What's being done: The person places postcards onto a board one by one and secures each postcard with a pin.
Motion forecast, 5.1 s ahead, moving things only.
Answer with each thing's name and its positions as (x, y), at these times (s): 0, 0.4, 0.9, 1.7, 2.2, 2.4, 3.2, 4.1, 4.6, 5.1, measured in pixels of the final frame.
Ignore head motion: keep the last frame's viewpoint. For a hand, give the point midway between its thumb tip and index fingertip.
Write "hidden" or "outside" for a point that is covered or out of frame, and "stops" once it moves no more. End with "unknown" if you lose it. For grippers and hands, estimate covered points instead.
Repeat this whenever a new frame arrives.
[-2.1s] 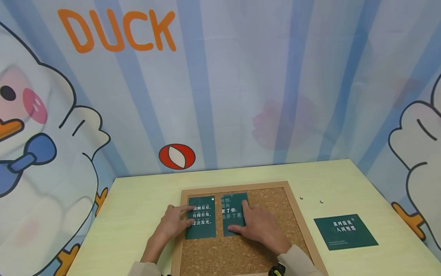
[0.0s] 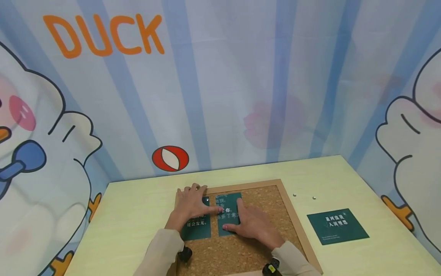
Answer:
right hand: (229, 207) (229, 207) (233, 203) (279, 185) (285, 194) (286, 194) (288, 191) (288, 190) (267, 185) (243, 191)

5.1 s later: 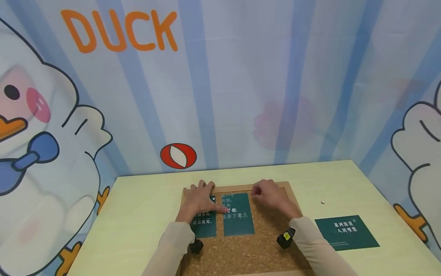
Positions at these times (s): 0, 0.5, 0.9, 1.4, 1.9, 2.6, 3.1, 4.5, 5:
left hand: (220, 192) (220, 192) (220, 193) (220, 192) (220, 193) (220, 192) (202, 186) (186, 218) (185, 218)
right hand: (250, 192) (243, 191) (243, 190) (244, 189) (244, 189) (244, 188) (244, 189) (245, 189) (262, 184)

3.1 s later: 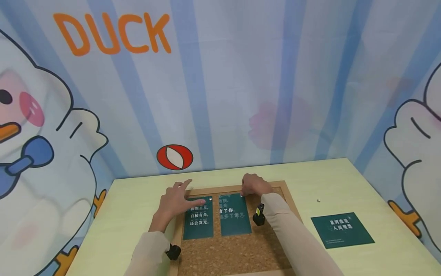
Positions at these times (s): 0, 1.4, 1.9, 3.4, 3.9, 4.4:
left hand: (199, 186) (183, 219) stops
right hand: (241, 189) (241, 189) (258, 183) (341, 219) (341, 215) (339, 211)

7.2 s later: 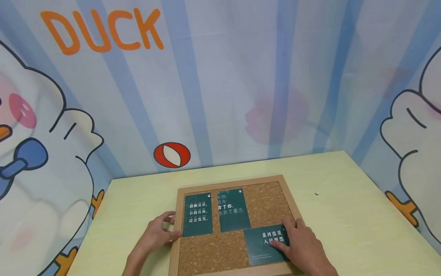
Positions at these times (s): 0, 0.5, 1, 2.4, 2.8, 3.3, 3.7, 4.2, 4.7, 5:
silver thumbtack: (316, 193) (316, 193) (316, 193) (316, 193) hidden hidden hidden hidden (285, 226) (286, 226)
left hand: (182, 217) (206, 215) (251, 248) (256, 259) stops
right hand: (270, 225) (270, 226) (270, 225) (309, 190) (307, 194) (303, 203) (289, 219) (282, 221) stops

